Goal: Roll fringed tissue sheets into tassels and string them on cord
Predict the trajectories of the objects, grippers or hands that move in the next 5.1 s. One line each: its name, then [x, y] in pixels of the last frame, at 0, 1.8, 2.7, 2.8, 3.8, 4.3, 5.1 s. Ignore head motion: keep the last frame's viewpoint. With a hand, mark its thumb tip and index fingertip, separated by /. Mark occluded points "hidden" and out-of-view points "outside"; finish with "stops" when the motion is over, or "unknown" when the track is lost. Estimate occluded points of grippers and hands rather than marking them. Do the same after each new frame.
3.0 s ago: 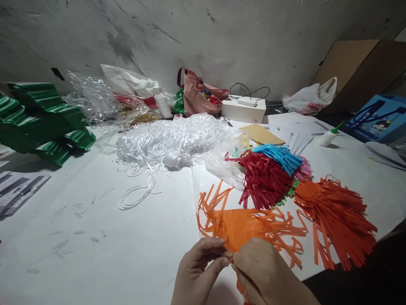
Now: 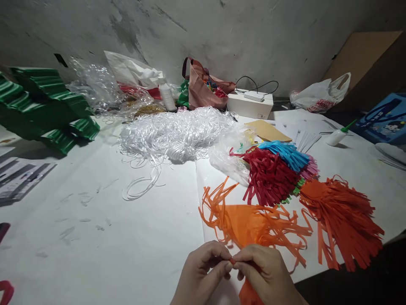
orange tissue tassel: [249, 293] [139, 197] stops
orange fringed tissue sheet: [247, 223] [245, 223] [245, 228] [247, 226] [237, 219] [241, 229] [239, 228]
left hand: [230, 262]/[228, 270] [202, 246]/[209, 227] [238, 263]/[248, 249] [238, 255]/[248, 247] [216, 219]/[217, 230] [232, 242]/[239, 242] [223, 224]/[220, 236]
right hand: [237, 263]/[233, 271] [249, 246]/[240, 235] [257, 255]/[244, 249] [259, 256]/[246, 250] [251, 230]/[241, 230] [249, 243]/[242, 241] [251, 227]/[246, 228]

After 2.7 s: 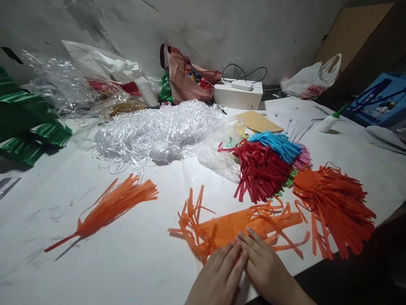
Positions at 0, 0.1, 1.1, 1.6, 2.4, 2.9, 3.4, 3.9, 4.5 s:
orange fringed tissue sheet: [233, 230] [236, 228] [226, 222] [231, 233] [228, 231] [227, 237] [228, 239] [222, 241] [228, 244]
left hand: [229, 268]/[239, 251] [229, 258]/[239, 248] [205, 222]/[207, 233] [222, 246]/[231, 244] [212, 227]/[210, 240] [219, 240]/[226, 245] [211, 240]/[213, 246] [210, 237]/[217, 244] [212, 242]/[216, 251]
right hand: [248, 257]/[235, 251] [251, 258]/[237, 253] [241, 231]/[231, 231] [241, 245]/[233, 243] [242, 227]/[237, 228] [233, 240]/[231, 244] [246, 240]/[242, 245] [234, 243]/[228, 250] [244, 238]/[239, 244]

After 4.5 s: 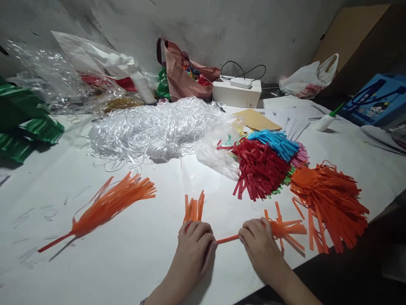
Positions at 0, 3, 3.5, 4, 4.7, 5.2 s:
orange fringed tissue sheet: [227, 240] [237, 195] [216, 226] [220, 273] [201, 247] hidden
left hand: [212, 239]/[216, 247] [220, 170]/[219, 172] [212, 226]/[208, 221] [211, 248]/[206, 243] unknown
right hand: [243, 234]/[238, 240] [238, 186]/[232, 191] [221, 225]/[218, 236] [216, 247]/[215, 258] [200, 250]/[203, 251] [243, 148]/[239, 144]

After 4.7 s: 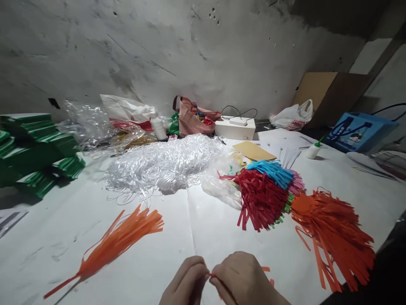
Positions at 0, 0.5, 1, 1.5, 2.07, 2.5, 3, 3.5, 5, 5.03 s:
blue fringed tissue sheet: hidden hidden hidden hidden hidden hidden hidden [262, 169] [314, 145] [313, 151]
right hand: [215, 280]/[215, 285] [245, 178]/[242, 175] [249, 161]/[250, 159] [252, 157]/[251, 156] [255, 160]/[256, 161] [256, 159]/[257, 159] [253, 161]/[248, 153] [249, 158]/[250, 156] [324, 155]/[313, 153] [323, 159]/[310, 157]

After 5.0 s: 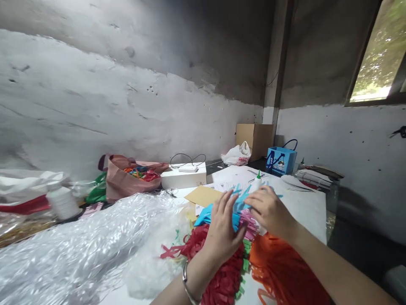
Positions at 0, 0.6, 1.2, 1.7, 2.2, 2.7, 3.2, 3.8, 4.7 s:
blue fringed tissue sheet: [243, 200] outside outside outside outside outside outside outside outside
left hand: [239, 224]/[238, 200] outside unknown
right hand: [251, 206]/[242, 206] outside outside outside outside outside outside outside outside

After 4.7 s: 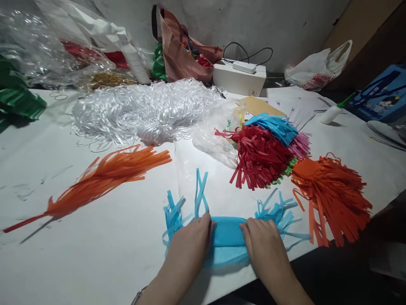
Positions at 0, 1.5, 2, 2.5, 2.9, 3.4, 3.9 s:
blue fringed tissue sheet: [227, 236] [225, 238] [217, 238] [225, 238] [235, 238] [238, 239] [223, 241]
left hand: [209, 224]/[207, 232] [204, 233]/[204, 241] [202, 225]/[201, 236] [206, 236]/[216, 238] [209, 238]/[216, 242] [210, 234]/[218, 238] [210, 239]/[215, 242]
right hand: [243, 224]/[246, 238] [246, 222]/[245, 230] [233, 234]/[225, 236] [242, 228]/[236, 223] [267, 223]/[258, 212] [289, 222]/[283, 212] [240, 236]/[232, 238]

